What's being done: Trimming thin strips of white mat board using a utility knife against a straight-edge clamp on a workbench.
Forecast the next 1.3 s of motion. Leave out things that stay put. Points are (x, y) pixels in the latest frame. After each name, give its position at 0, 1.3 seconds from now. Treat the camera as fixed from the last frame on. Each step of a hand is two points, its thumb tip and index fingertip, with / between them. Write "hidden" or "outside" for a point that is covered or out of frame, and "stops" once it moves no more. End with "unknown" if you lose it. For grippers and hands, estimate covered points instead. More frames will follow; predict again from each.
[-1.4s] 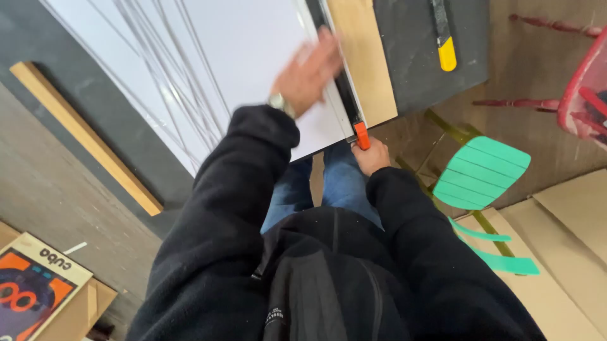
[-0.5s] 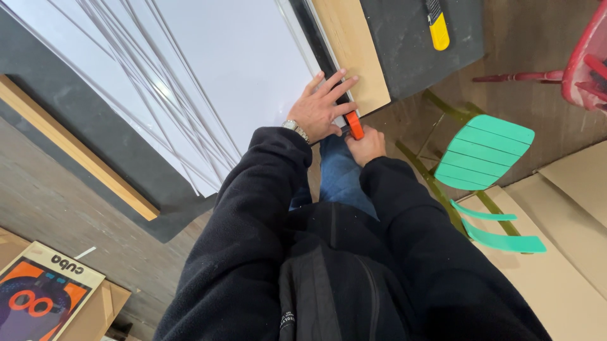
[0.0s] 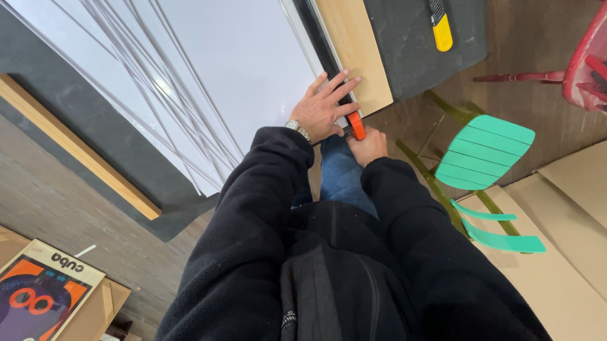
orange spring clamp: (357, 125) (373, 154)
long black and silver straight edge: (319, 38) outside
left hand: (340, 140)/(358, 108) outside
right hand: (350, 137)/(356, 134) (364, 167)/(373, 159)

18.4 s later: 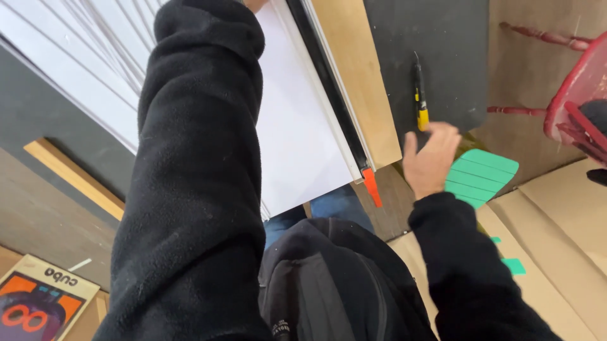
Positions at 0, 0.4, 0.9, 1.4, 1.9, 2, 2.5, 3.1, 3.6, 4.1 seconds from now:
orange spring clamp: (372, 186) (372, 186) (372, 186) (372, 186) (372, 186) (372, 186) (347, 177) (350, 159) stops
thin white mat board strip: (329, 59) (329, 59) (345, 7) (253, 82) (148, 93) (151, 97) (158, 101) hidden hidden hidden
long black and silver straight edge: (321, 62) (321, 62) (321, 62) (321, 62) (321, 62) (321, 62) (321, 62) (315, 66) (301, 67) (304, 70)
right hand: (410, 132)/(428, 123) (370, 135)/(377, 128) (379, 99)/(385, 91) (298, 189)/(299, 181) (347, 179)/(360, 184) (353, 178)/(365, 185) (351, 178)/(368, 165) (337, 159)/(346, 155) stops

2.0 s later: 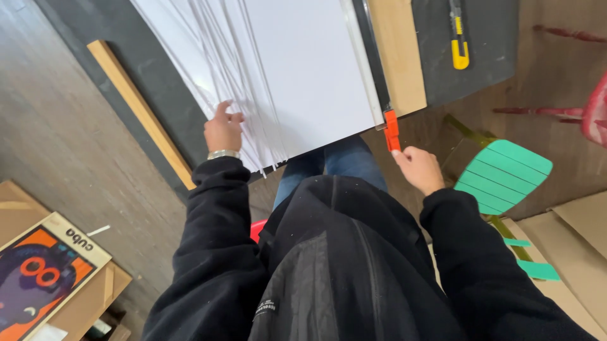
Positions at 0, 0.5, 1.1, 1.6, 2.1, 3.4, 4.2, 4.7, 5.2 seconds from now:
orange spring clamp: (392, 130) (394, 134) (386, 122) (383, 118) (386, 118) (386, 118) (388, 127) (390, 144) (392, 149)
long black and silver straight edge: (366, 33) (366, 33) (368, 41) (358, 46) (360, 51) (360, 55) (351, 2) stops
left hand: (237, 115)/(230, 103) (255, 115)/(237, 97) (362, 115)/(392, 91) (361, 118)/(389, 87) (361, 119)/(388, 85) (361, 121)/(383, 87) (366, 102)/(381, 67) outside outside
right hand: (392, 153)/(404, 163) (389, 155)/(407, 145) (376, 136)/(384, 135) (374, 128)/(380, 131) (376, 129)/(381, 131) (375, 130)/(380, 132) (375, 140)/(382, 141) (379, 158)/(384, 157) (381, 162)/(387, 163)

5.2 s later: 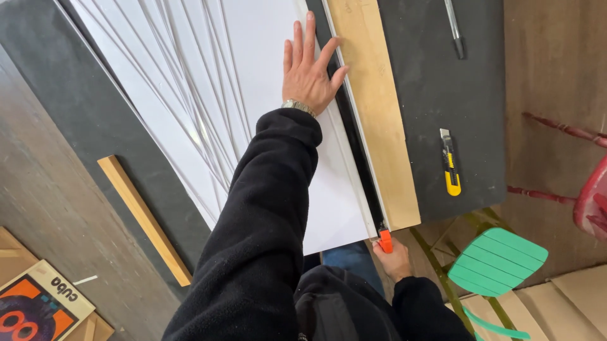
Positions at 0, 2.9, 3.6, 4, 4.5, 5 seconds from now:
orange spring clamp: (386, 241) (397, 230) stops
left hand: (346, 67)/(337, 40) (341, 107)/(327, 62) (355, 106)/(333, 36) (357, 103)/(337, 29) stops
right hand: (375, 244)/(380, 243) (444, 169)/(461, 164) (411, 22)/(425, 41) unknown

